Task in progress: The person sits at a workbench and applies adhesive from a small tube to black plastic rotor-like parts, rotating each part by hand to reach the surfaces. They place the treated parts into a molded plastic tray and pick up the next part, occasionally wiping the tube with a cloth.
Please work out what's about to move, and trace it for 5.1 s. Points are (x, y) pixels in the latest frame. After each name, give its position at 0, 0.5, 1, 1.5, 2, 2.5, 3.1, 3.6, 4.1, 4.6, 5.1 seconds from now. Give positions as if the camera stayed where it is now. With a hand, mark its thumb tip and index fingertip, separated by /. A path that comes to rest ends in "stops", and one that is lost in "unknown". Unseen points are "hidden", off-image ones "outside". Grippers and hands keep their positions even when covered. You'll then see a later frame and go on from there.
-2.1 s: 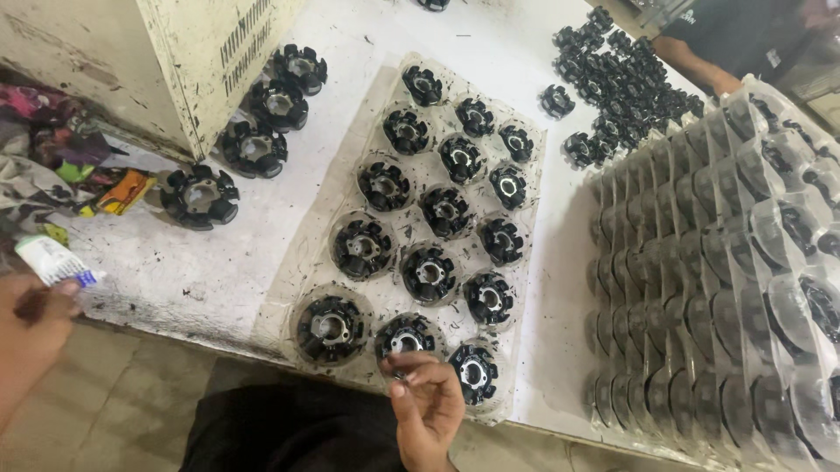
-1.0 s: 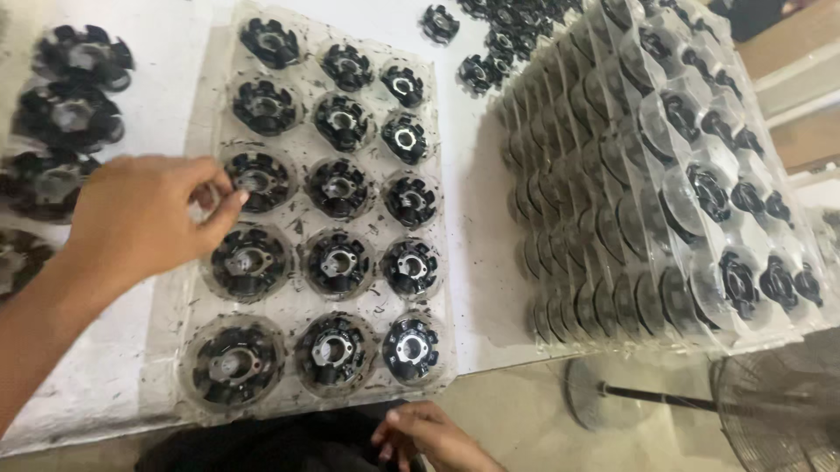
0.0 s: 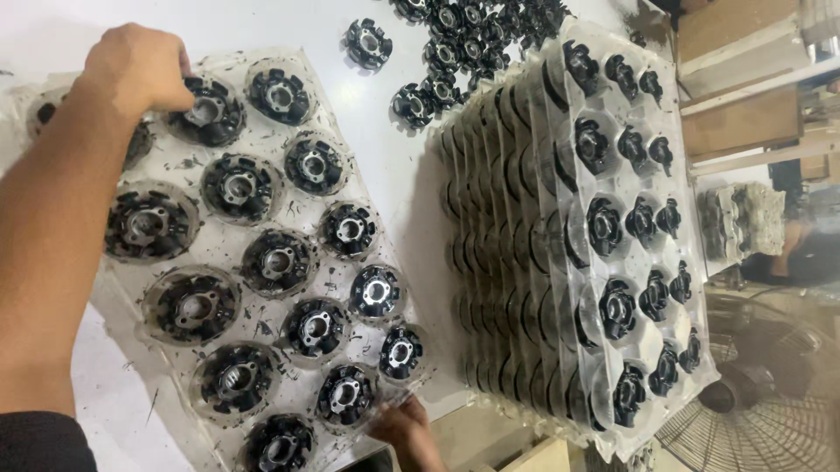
clear plastic tray of black rotors: (256, 262) (228, 271) (266, 254) (597, 209) (612, 237) (583, 239) (689, 294) hidden hidden hidden hidden
left hand: (177, 99)/(181, 70) (86, 115)/(90, 74) (117, 2)/outside outside (614, 31)/(608, 31) (482, 14)/(485, 6) (381, 210)/(378, 189) outside outside outside outside
right hand: (386, 407)/(384, 391) (380, 409)/(389, 378) (513, 369)/(513, 317) outside (707, 429)/(719, 410) (669, 438)/(668, 431) (605, 463)/(599, 459) (300, 428)/(304, 431) outside outside outside

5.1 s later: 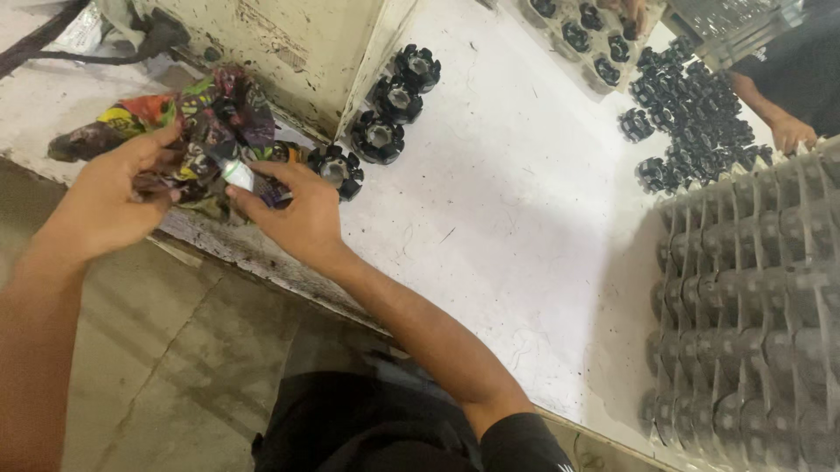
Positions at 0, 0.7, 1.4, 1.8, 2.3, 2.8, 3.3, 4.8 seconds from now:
small blue and white adhesive tube: (243, 178) (259, 202) (231, 260) (276, 264) (262, 302) (290, 320) (306, 335) (317, 362)
colorful patterned cloth: (197, 138) (213, 160) (192, 219) (218, 263) (210, 270) (245, 267) (258, 276) (277, 298)
left hand: (172, 185)/(173, 119) (174, 184)/(167, 167) (156, 259)/(152, 247) (211, 284)/(186, 287) (186, 282)/(174, 275) (239, 286)/(235, 272) (263, 296)/(264, 279) (293, 335)/(277, 326)
right hand: (232, 192)/(251, 163) (239, 213)/(257, 185) (236, 277)/(245, 238) (282, 258)/(275, 265) (292, 321)/(284, 303) (295, 350)/(292, 335) (326, 340)/(322, 347) (313, 383)/(311, 377)

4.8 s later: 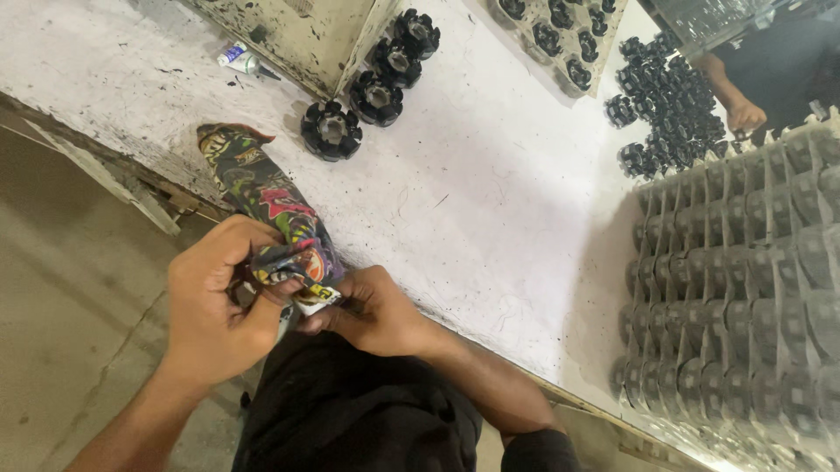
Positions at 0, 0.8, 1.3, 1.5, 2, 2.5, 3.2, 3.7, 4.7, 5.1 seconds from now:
small blue and white adhesive tube: (315, 302) (308, 327) (303, 344) (301, 352) (292, 356) (297, 336) (374, 321) (383, 323) (402, 327) (408, 337)
colorful patterned cloth: (282, 229) (235, 238) (250, 251) (255, 249) (255, 255) (250, 251) (325, 259) (399, 302) (376, 273) (381, 277)
long blue adhesive tube: outside outside outside outside (104, 2) (160, 79) stops
left hand: (296, 268)/(282, 256) (207, 321)/(201, 308) (249, 345)/(244, 342) (257, 342)/(249, 339) (252, 338)/(237, 336) (253, 326)/(238, 324) (338, 294)/(329, 275) (393, 317)/(397, 301) (383, 271)/(385, 268) (384, 277)/(389, 270)
right hand: (309, 325)/(306, 320) outside unknown

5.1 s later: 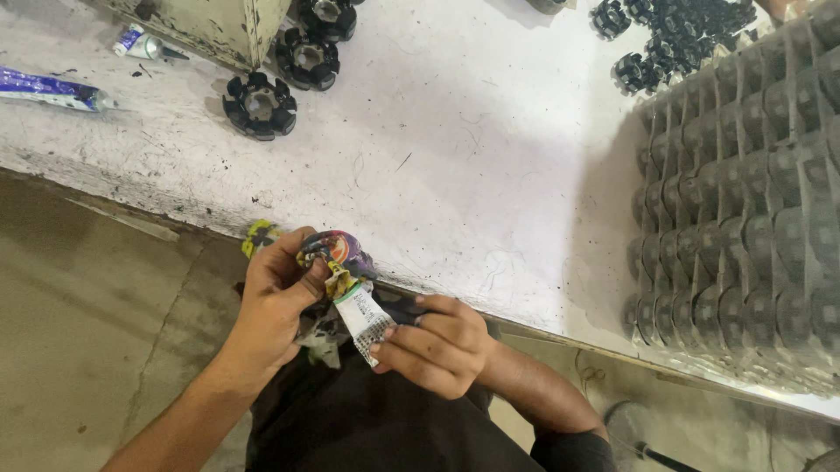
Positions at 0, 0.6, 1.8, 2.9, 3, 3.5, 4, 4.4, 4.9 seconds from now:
small blue and white adhesive tube: (364, 321) (393, 308) (353, 328) (398, 307) (395, 305) (389, 284) (366, 303) (428, 285) (445, 303)
colorful patterned cloth: (328, 262) (343, 296) (310, 304) (298, 266) (302, 267) (353, 295) (335, 286) (221, 226) hidden
left hand: (330, 262)/(336, 253) (344, 304)/(324, 297) (303, 310)/(296, 304) (281, 245)/(285, 240) (281, 248)/(285, 240) (364, 308)/(349, 286) (338, 284)/(326, 271) (172, 202)/(165, 193) unknown
right hand: (372, 353)/(377, 343) (383, 329)/(383, 301) (381, 338)/(370, 308) (392, 330)/(401, 297) (392, 327)/(403, 294) (375, 309)/(393, 285) (358, 329)/(371, 288) (416, 300)/(426, 275) (431, 320)/(448, 286)

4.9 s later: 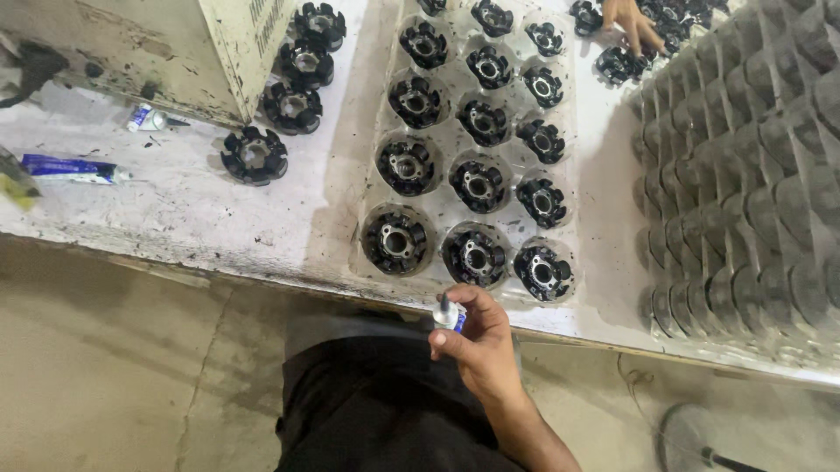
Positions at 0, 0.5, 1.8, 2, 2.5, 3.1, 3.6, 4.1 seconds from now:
small blue and white adhesive tube: (449, 316) (475, 293) (512, 247) (514, 247) (485, 278) (481, 251) (479, 257) (482, 259)
black plastic rotor part: (396, 240) (396, 240) (382, 229) (392, 237) (400, 214) (424, 201) (430, 209) (430, 214)
right hand: (437, 334)/(451, 299) (488, 306)/(484, 277) (517, 261)/(521, 238) (518, 262)/(523, 235) (480, 297)/(503, 276) (474, 266)/(499, 250) (473, 263)/(495, 260) (477, 263)/(500, 264)

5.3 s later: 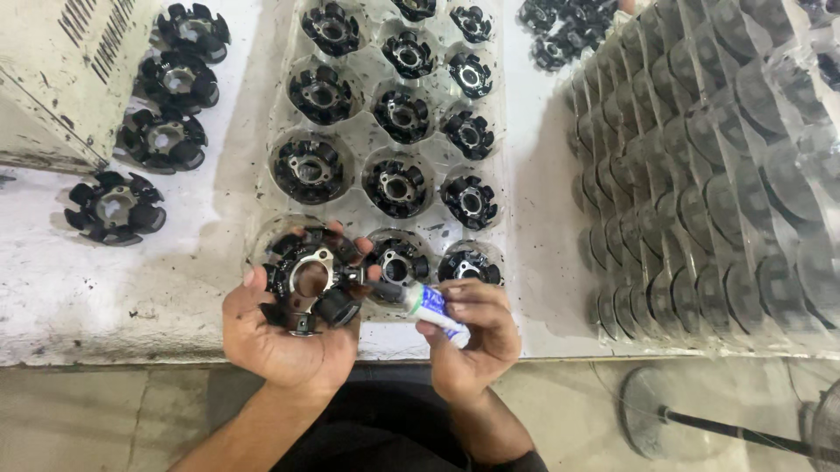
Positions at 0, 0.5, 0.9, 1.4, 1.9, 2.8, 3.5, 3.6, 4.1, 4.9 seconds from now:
small blue and white adhesive tube: (434, 311) (406, 319) (412, 322) (440, 314) (462, 275) (439, 281) (429, 308) (430, 307) (433, 309) (437, 306)
black plastic rotor part: (312, 278) (320, 283) (318, 283) (274, 250) (281, 257) stops
black plastic rotor part: (310, 170) (310, 170) (310, 170) (310, 170) (315, 171) (329, 236) (352, 260) (351, 261) (350, 262) (359, 266)
left hand: (252, 272)/(301, 232) (267, 268)/(312, 240) (268, 264)/(312, 240) (227, 219)/(268, 201) (321, 200)/(301, 182) (285, 231)/(331, 184) (341, 270)/(371, 227) (340, 269)/(369, 227) (332, 265)/(363, 229) (308, 247)/(352, 226)
right hand: (421, 317)/(453, 311) (399, 324)/(428, 329) (404, 324)/(432, 329) (432, 322)/(457, 313) (468, 283)/(484, 262) (433, 295)/(460, 281) (425, 312)/(450, 324) (424, 313)/(450, 324) (432, 316)/(455, 328) (430, 310)/(461, 325)

